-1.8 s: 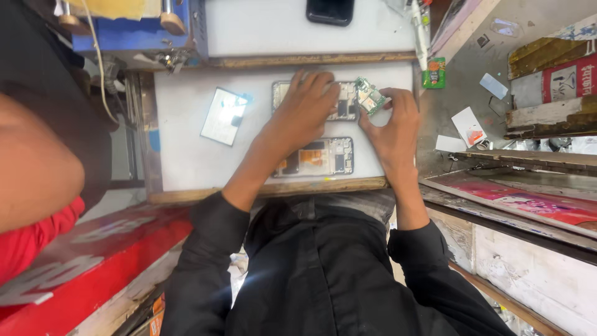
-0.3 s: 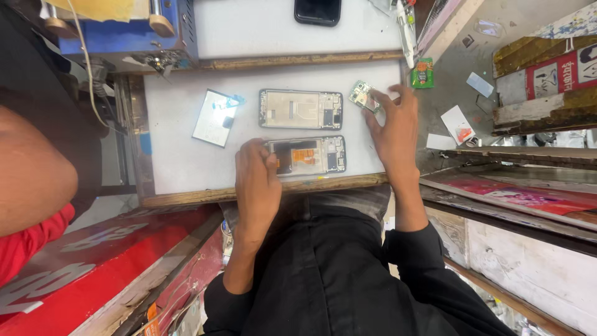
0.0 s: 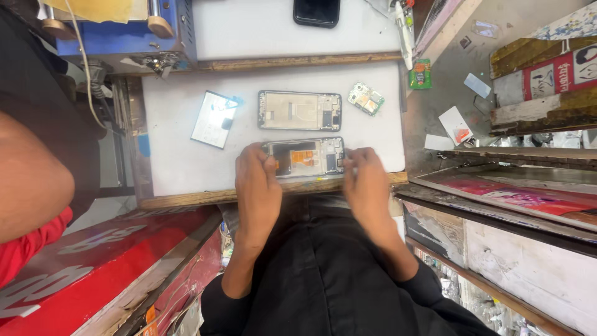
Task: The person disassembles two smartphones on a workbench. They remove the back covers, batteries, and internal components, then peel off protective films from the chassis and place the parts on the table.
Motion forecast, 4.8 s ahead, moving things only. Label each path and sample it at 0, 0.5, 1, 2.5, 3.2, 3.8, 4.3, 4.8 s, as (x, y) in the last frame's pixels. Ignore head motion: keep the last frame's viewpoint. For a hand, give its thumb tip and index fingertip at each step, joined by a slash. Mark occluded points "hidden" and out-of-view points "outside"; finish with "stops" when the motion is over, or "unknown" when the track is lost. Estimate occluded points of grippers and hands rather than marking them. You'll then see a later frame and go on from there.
phone chassis with orange flex cable: (304, 157) (306, 128) (338, 181) (335, 186) (326, 180) (324, 181) (334, 184) (337, 192)
left hand: (269, 160)/(264, 150) (258, 152)/(256, 152) (313, 156)/(320, 143) (325, 160)/(336, 142) (324, 138)/(326, 130) (324, 138)/(327, 126) (319, 167)/(323, 153) (323, 171)/(330, 161)
right hand: (347, 161)/(349, 151) (333, 132)/(342, 107) (361, 154)/(352, 143) (348, 152)/(346, 137) (338, 151)/(340, 135) (340, 153)/(346, 147) (351, 156)/(358, 154) (353, 165)/(364, 158)

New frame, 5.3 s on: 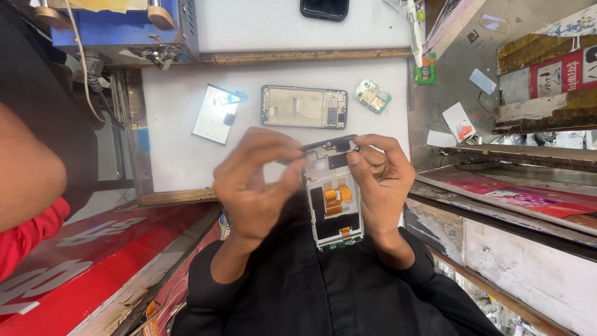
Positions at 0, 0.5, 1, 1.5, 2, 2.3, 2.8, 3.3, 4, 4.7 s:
phone chassis with orange flex cable: (334, 193) (371, 151) (367, 147) (368, 140) stops
small silver razor blade: (311, 162) (282, 154) (260, 148) (260, 158) (254, 159) (250, 159) (243, 160) stops
left hand: (302, 161)/(295, 151) (242, 160)/(237, 155) (253, 145)/(249, 139) (251, 153)/(249, 147) (251, 149)/(250, 143) (279, 144)/(279, 135) (312, 155)/(314, 143) (343, 128)/(341, 116) (350, 116)/(349, 110) (348, 117)/(348, 116)
right hand: (351, 154)/(357, 140) (404, 133)/(415, 124) (397, 131)/(406, 122) (287, 167)/(285, 142) (270, 153)/(261, 141) (292, 147)/(289, 143) (322, 149)/(319, 152) (363, 130)/(360, 122) (366, 107)/(362, 86) (361, 107)/(358, 84)

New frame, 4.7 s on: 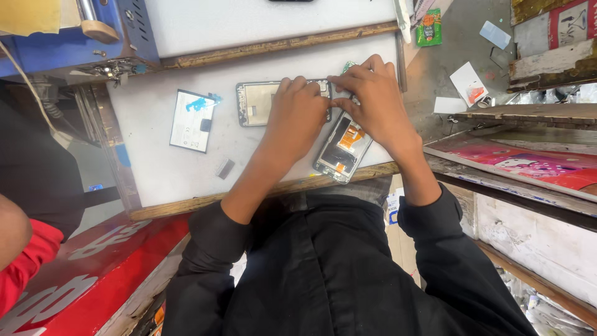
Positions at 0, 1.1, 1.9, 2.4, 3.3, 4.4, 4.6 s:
phone chassis with orange flex cable: (345, 143) (345, 143) (348, 144) (349, 147) (324, 146) (331, 155) (337, 156)
left hand: (323, 115)/(322, 114) (333, 138)/(323, 110) (317, 136)/(318, 116) (277, 148)/(261, 94) (257, 173)/(277, 149) (298, 213)/(294, 202) (225, 176)/(214, 165)
right hand: (335, 103)/(329, 77) (335, 93)/(329, 81) (372, 120)/(389, 103) (377, 126)/(386, 112) (374, 134)/(376, 115) (372, 139)/(332, 110) (350, 145)/(333, 104)

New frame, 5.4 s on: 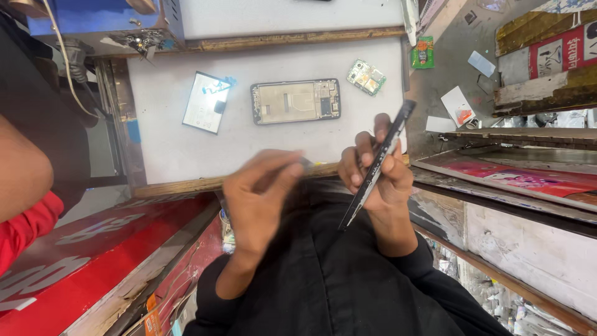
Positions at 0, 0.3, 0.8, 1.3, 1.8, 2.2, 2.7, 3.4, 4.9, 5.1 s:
phone chassis with orange flex cable: (378, 166) (386, 162) (405, 184) (403, 187) (399, 186) (397, 191) (391, 189) (391, 188) (396, 194) (397, 199)
small silver razor blade: hidden hidden (388, 206) (384, 199) (382, 196) hidden hidden (373, 201) (371, 211) (376, 223)
left hand: (298, 171)/(297, 158) (346, 176)/(340, 162) (381, 214)/(375, 216) (394, 189)/(384, 203) (374, 193)/(373, 207) (358, 209)/(357, 210) (362, 217)/(353, 201) (358, 206)/(355, 212) (383, 224)/(373, 208) (371, 238)/(366, 231)
right hand: (391, 162)/(382, 145) (401, 163)/(409, 133) (412, 194)/(435, 179) (414, 201)/(442, 185) (406, 196)/(438, 185) (403, 200)/(433, 190) (400, 201)/(429, 187) (404, 196)/(433, 184) (411, 205)/(437, 187) (412, 209)/(438, 191)

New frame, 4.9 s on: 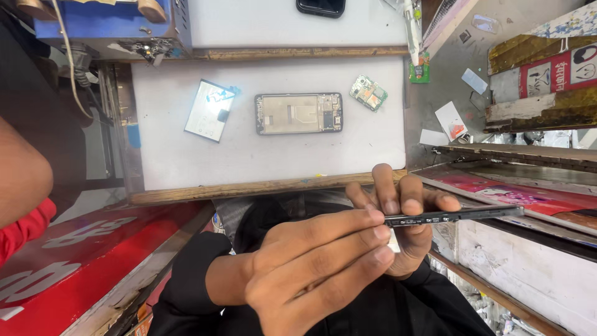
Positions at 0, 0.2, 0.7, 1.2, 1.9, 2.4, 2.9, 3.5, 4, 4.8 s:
small silver razor blade: (393, 242) (396, 252) (397, 248) (389, 247) (399, 248) (400, 239) (400, 235) (404, 238) (407, 236) (411, 226)
left hand: (405, 256)/(396, 240) (391, 269)/(387, 261) (388, 263)/(374, 267) (416, 234)/(403, 260) (391, 234)/(386, 240) (381, 239)/(379, 247) (389, 244)/(387, 246) (392, 231)/(391, 245) (392, 237)/(387, 245) (400, 233)/(387, 233)
right hand: (421, 228)/(448, 212) (422, 232)/(449, 216) (423, 238)/(451, 225) (416, 237)/(446, 225) (420, 233)/(452, 224) (418, 225)/(446, 219) (420, 232)/(444, 218) (411, 230)/(441, 218) (413, 224)/(442, 215) (438, 220)/(436, 203)

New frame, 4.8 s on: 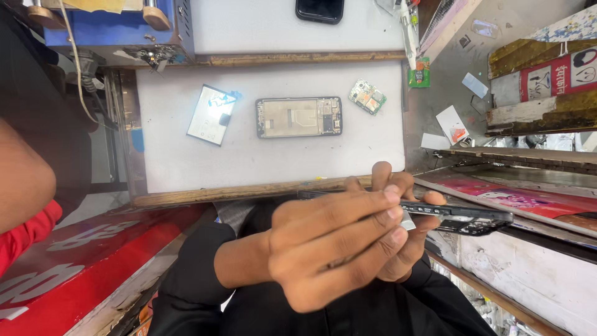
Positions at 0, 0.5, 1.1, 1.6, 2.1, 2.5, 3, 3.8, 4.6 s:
phone chassis with orange flex cable: (407, 208) (388, 197) (381, 186) (383, 187) (385, 192) (383, 192) (381, 193) (380, 189) (377, 183)
small silver razor blade: (407, 222) (396, 210) (384, 195) (387, 198) (394, 205) (392, 208) (390, 207) (372, 196) (374, 186)
left hand: (396, 230)/(384, 229) (427, 220)/(427, 217) (367, 208)/(371, 203) (367, 212)/(371, 210) (375, 215)/(378, 215) (380, 204)/(391, 217) (375, 210)/(387, 216) (362, 203)/(374, 198) (370, 202)/(374, 183)
right hand: (436, 218)/(434, 201) (395, 213)/(413, 183) (394, 193)/(399, 177) (395, 205)/(401, 176) (396, 207)/(403, 185) (386, 218)/(397, 187) (388, 213)/(388, 186) (391, 204)/(392, 186) (387, 193)/(383, 168)

